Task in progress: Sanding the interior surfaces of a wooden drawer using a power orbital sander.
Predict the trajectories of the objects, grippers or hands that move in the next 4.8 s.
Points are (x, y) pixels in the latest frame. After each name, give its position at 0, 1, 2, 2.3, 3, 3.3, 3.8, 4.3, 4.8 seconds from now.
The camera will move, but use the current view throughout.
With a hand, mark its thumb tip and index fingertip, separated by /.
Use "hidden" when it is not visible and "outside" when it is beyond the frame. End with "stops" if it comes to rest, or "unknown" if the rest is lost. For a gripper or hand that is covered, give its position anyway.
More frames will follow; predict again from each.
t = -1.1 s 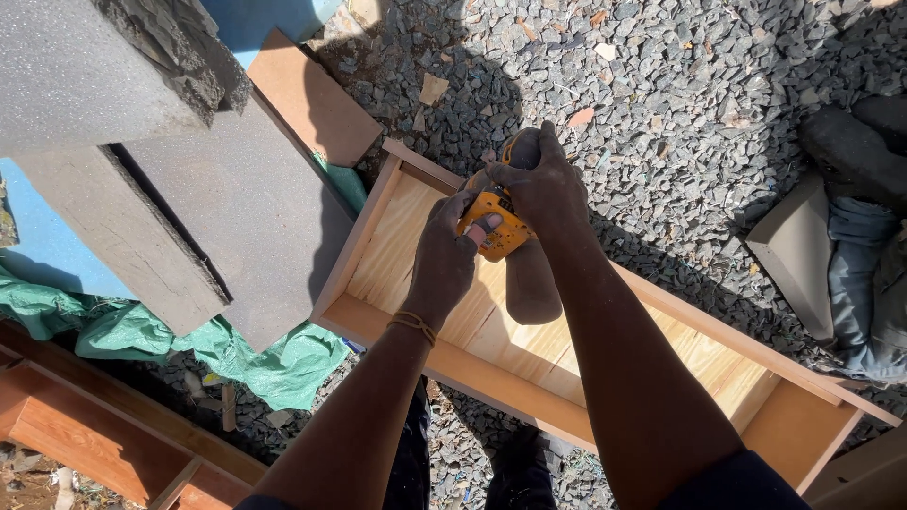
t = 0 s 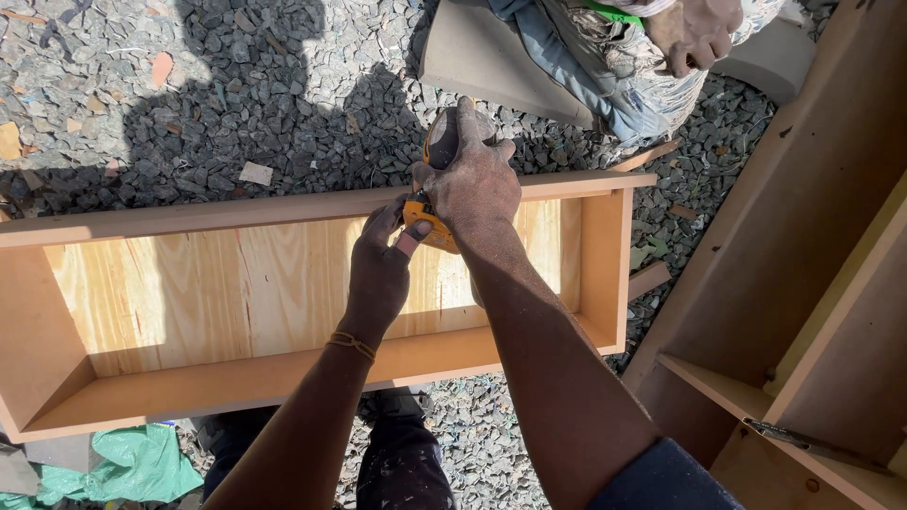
orange and black orbital sander: (445, 184) (601, 249) (546, 238) (521, 244) (407, 256) (379, 258) (319, 265) (333, 264) (186, 284)
left hand: (428, 217)/(417, 192) (579, 290)/(556, 249) (527, 270)/(508, 243) (502, 278)/(486, 248) (391, 308)/(382, 274) (362, 307)/(356, 274) (296, 314)/(292, 283) (309, 312)/(309, 278) (173, 340)/(179, 306)
right hand: (416, 164)/(466, 104) (593, 241)/(659, 227) (530, 235)/(588, 201) (504, 241)/(563, 203) (387, 263)/(439, 211) (361, 261)/(411, 208) (295, 267)/(355, 213) (317, 260)/(375, 211) (160, 289)/(203, 222)

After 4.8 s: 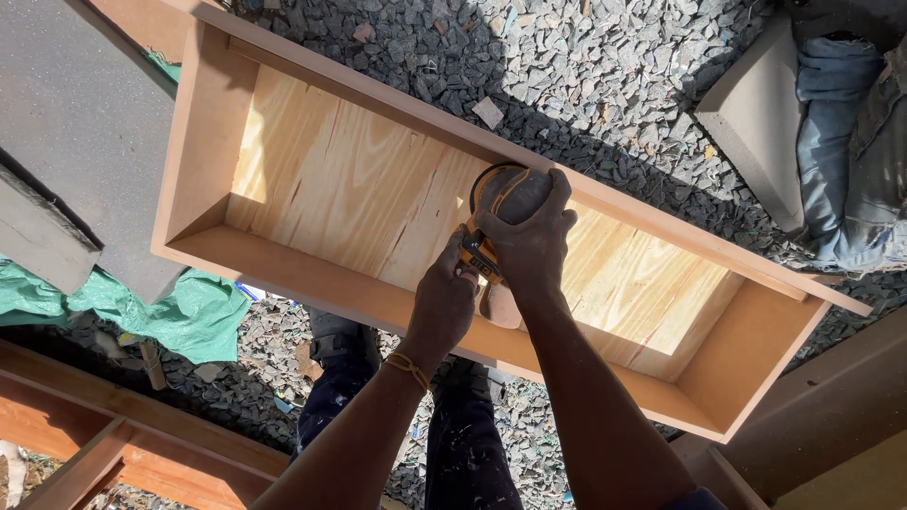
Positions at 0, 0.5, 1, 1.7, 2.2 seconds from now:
orange and black orbital sander: (502, 220) (378, 177) (337, 156) (631, 269) (830, 356)
left hand: (469, 268)/(460, 230) (352, 235)/(346, 195) (299, 212)/(301, 170) (600, 303)/(589, 261) (783, 358)/(758, 344)
right hand: (480, 212)/(555, 171) (350, 171)/(425, 116) (309, 154)/(390, 114) (606, 275)/(662, 248) (828, 361)/(887, 354)

